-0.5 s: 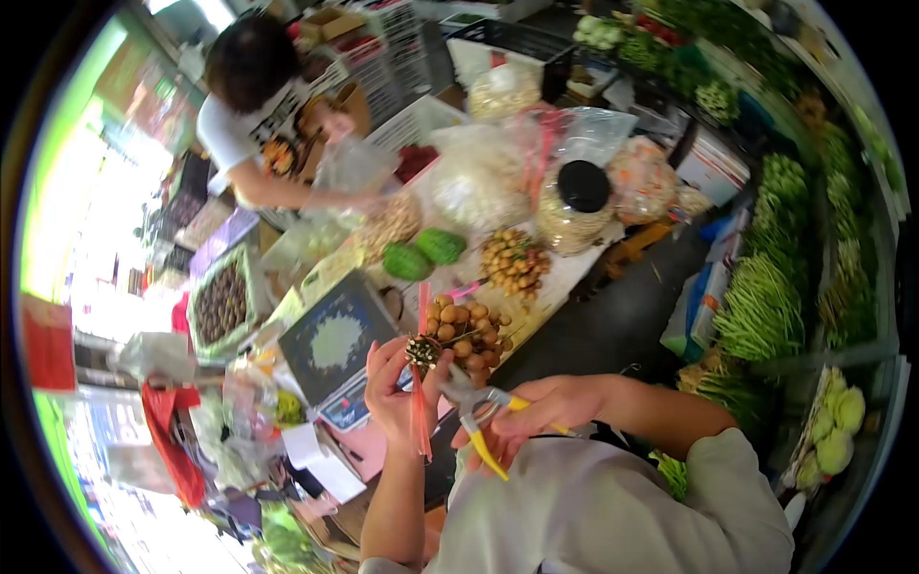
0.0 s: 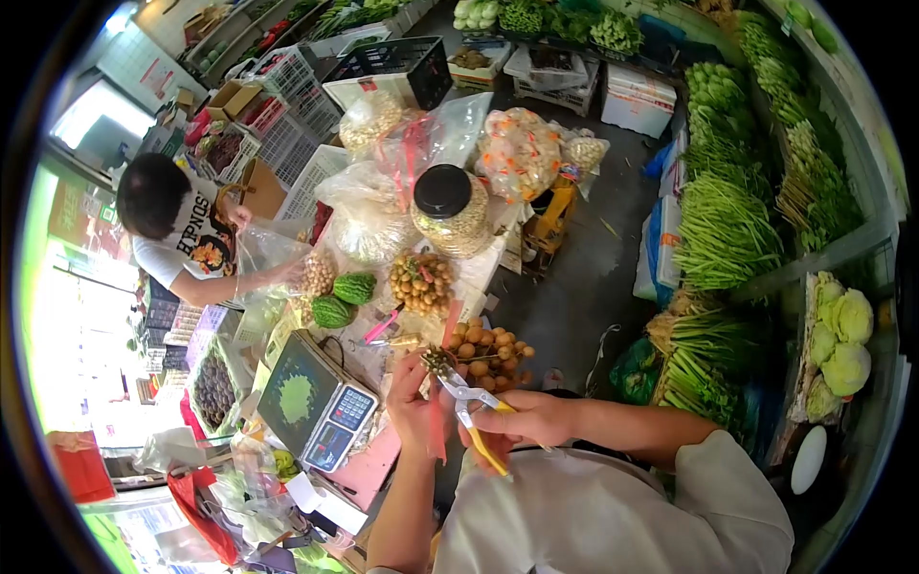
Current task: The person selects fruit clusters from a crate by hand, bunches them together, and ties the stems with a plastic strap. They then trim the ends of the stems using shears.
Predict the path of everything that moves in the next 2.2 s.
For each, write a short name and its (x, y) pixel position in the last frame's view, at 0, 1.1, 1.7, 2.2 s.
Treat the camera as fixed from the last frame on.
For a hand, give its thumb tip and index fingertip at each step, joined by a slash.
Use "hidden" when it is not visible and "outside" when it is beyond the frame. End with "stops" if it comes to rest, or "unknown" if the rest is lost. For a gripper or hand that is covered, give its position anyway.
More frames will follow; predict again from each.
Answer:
longan bunch tied with red strap: (484, 356) (561, 364) (540, 365) (499, 354)
yellow-handled shears: (472, 405) (576, 412) (528, 416) (498, 423)
left hand: (452, 378)/(442, 358) (555, 391)/(546, 377) (509, 380)/(510, 354) (472, 378)/(484, 348)
right hand: (480, 411)/(465, 445) (573, 416)/(569, 451) (539, 398)/(513, 437) (507, 421)/(470, 454)

